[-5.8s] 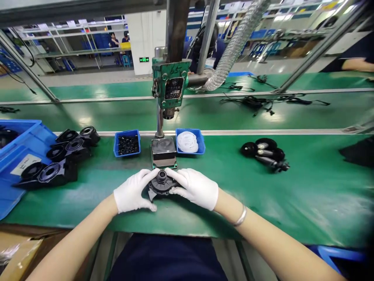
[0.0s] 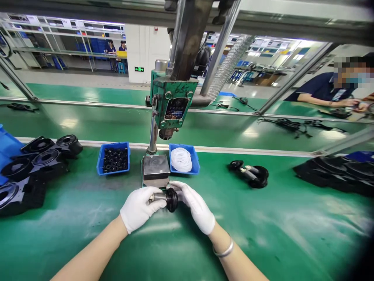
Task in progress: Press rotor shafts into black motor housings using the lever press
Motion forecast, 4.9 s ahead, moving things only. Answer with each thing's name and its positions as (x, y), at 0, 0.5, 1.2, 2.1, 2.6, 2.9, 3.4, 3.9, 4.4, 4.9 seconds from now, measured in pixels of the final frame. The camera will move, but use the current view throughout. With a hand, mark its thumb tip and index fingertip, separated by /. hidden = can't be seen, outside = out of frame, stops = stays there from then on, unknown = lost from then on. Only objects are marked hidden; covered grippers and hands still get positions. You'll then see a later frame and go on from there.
rotor shaft with black end cap: (165, 199) (165, 196) (166, 203) (170, 199) (168, 198) (185, 184) (196, 183) (199, 183) (190, 192) (179, 197)
small black rubber bushing: hidden hidden hidden hidden hidden (161, 192) (177, 203) (193, 213) (164, 192) (159, 191)
left hand: (162, 202)/(162, 195) (161, 199)/(161, 193) (166, 203)/(164, 204) (116, 166)/(112, 171) (115, 161)/(117, 156) (162, 195)/(162, 189) (203, 214)/(198, 209) (196, 216)/(191, 209) (164, 194)/(163, 192) (162, 194)/(158, 188)
right hand: (183, 186)/(170, 183) (178, 189)/(167, 184) (177, 213)/(174, 202) (179, 206)/(179, 196) (178, 205)/(177, 196) (190, 192)/(195, 184) (200, 195)/(205, 187) (200, 191)/(206, 184) (198, 199)/(202, 189) (192, 212)/(195, 202)

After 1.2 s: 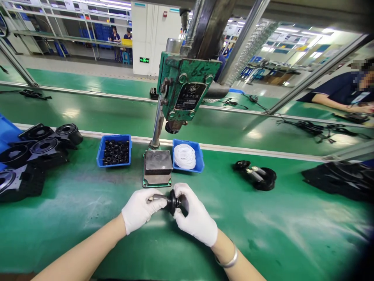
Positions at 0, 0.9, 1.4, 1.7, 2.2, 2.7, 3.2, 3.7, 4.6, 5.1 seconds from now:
rotor shaft with black end cap: (168, 201) (171, 196) (169, 196) (189, 182) (200, 182) (203, 182) (195, 191) (182, 196) (190, 197) (183, 192)
small black rubber bushing: hidden hidden hidden (163, 190) (180, 201) (195, 213) (166, 190) (161, 187) (171, 188) (165, 183)
left hand: (167, 200)/(165, 201) (116, 159)/(113, 164) (115, 153)/(118, 148) (165, 193)/(164, 186) (207, 214)/(201, 209) (199, 217)/(193, 208) (166, 192)/(165, 189) (164, 191)/(160, 184) (178, 207)/(168, 171) (128, 186)/(121, 159)
right hand: (178, 211)/(176, 200) (181, 204)/(181, 194) (179, 203)/(179, 193) (193, 190)/(199, 183) (204, 194)/(211, 186) (204, 190)/(211, 183) (203, 199)/(208, 189) (195, 211)/(200, 202) (197, 208)/(202, 199) unknown

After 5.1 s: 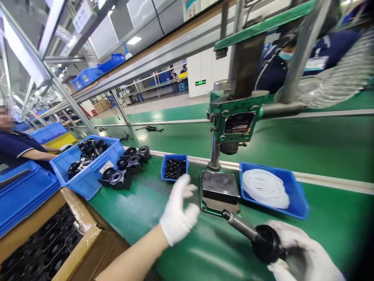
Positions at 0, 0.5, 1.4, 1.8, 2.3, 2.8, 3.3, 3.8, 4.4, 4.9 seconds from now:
rotor shaft with black end cap: (261, 236) (255, 232) (254, 234) (265, 239) (272, 245) (246, 280) outside (245, 259) (252, 265) (248, 254)
small black rubber bushing: (230, 214) (227, 211) (227, 214) (235, 218) (242, 221) hidden hidden hidden hidden hidden
black motor housing: (120, 180) (134, 186) (174, 210) (180, 219) (187, 235) (195, 246) (218, 275) (242, 268) (247, 271) (246, 265)
left hand: (187, 202)/(181, 176) (135, 195)/(132, 190) (174, 220)/(175, 191) (185, 224)/(187, 216) (185, 217)/(188, 212) (186, 228)/(191, 219) (209, 269)/(217, 257) (237, 226)/(245, 231) outside/(232, 212) outside/(232, 214)

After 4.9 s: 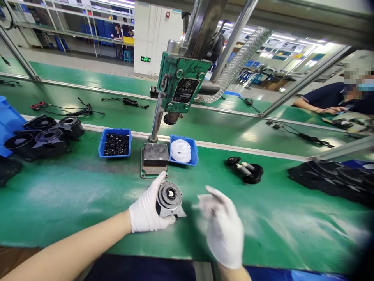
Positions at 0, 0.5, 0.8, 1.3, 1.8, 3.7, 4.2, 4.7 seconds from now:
rotor shaft with black end cap: (170, 194) (172, 193) (176, 195) (192, 196) (177, 201) (175, 194) (174, 195) (179, 195)
black motor housing: (169, 202) (170, 201) (172, 206) (190, 204) (176, 207) (173, 200) (173, 201) (175, 204)
left hand: (172, 220)/(163, 172) (175, 217)/(161, 172) (172, 228)/(169, 182) (158, 202)/(152, 170) (169, 223)/(161, 175) (179, 210)/(170, 177) (175, 211)/(167, 174) (174, 227)/(170, 181)
right hand: (210, 206)/(201, 192) (173, 214)/(170, 193) (168, 217)/(164, 196) (180, 220)/(179, 203) (180, 225)/(179, 196) (185, 198)/(181, 179) (213, 198)/(194, 193) (171, 216)/(165, 196)

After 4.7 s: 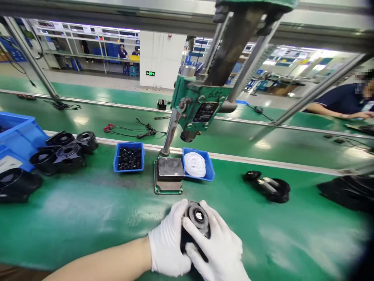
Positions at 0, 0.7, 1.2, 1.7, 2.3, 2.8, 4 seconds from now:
rotor shaft with black end cap: (198, 216) (212, 214) (208, 217) (194, 224) (193, 218) (191, 216) (193, 215)
black motor housing: (195, 226) (205, 224) (205, 230) (193, 232) (192, 225) stops
left hand: (196, 256)/(188, 200) (176, 211)/(167, 179) (173, 204)/(167, 179) (199, 259)/(185, 195) (194, 248)/(181, 189) (192, 246)/(181, 190) (180, 214)/(187, 202)
right hand: (191, 241)/(184, 218) (204, 234)/(199, 217) (206, 241)/(197, 219) (208, 234)/(211, 202) (237, 220)/(223, 223) (229, 184)/(219, 181) (208, 204)/(202, 207)

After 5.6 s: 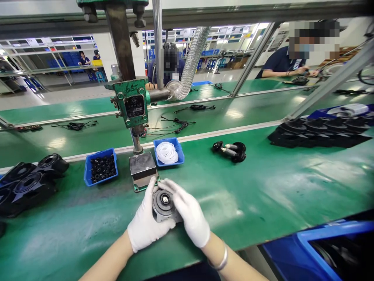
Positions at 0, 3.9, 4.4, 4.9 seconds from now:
rotor shaft with black end cap: (165, 200) hidden hidden (192, 210)
black motor housing: (165, 207) (164, 216) (176, 212) (190, 215)
right hand: (185, 191)/(175, 183) (158, 205)/(153, 198) (162, 185)/(158, 176) unknown

